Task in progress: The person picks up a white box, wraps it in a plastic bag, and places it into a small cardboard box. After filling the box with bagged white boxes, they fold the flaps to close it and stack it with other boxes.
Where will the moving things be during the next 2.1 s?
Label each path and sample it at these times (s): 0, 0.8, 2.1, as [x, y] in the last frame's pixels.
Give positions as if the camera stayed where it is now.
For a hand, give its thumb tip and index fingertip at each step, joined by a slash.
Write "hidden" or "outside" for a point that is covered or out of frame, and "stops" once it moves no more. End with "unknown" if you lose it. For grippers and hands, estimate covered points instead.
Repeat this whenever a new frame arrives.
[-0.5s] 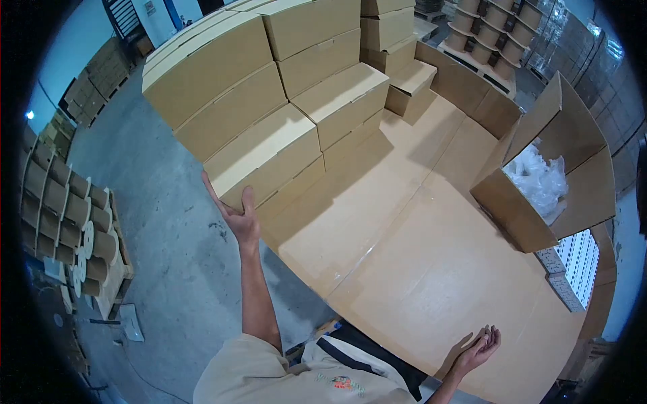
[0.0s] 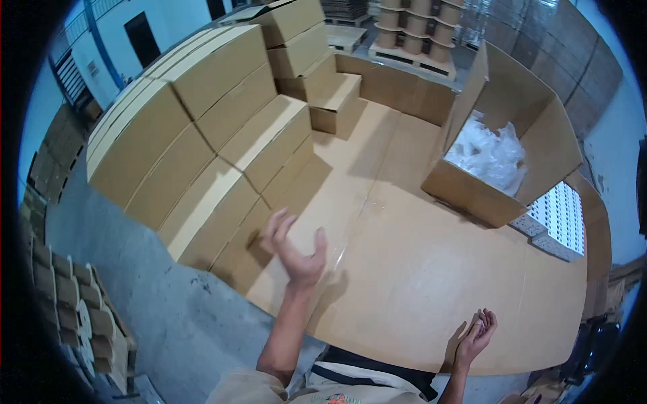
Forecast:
small brown cardboard box: [335, 99] [341, 96] [417, 261]
left hand: [317, 233]/[290, 217] [350, 123]/[313, 117] [384, 303]/[364, 280]
right hand: [481, 321]/[488, 312] [478, 318]/[485, 313] [435, 249]/[448, 229]

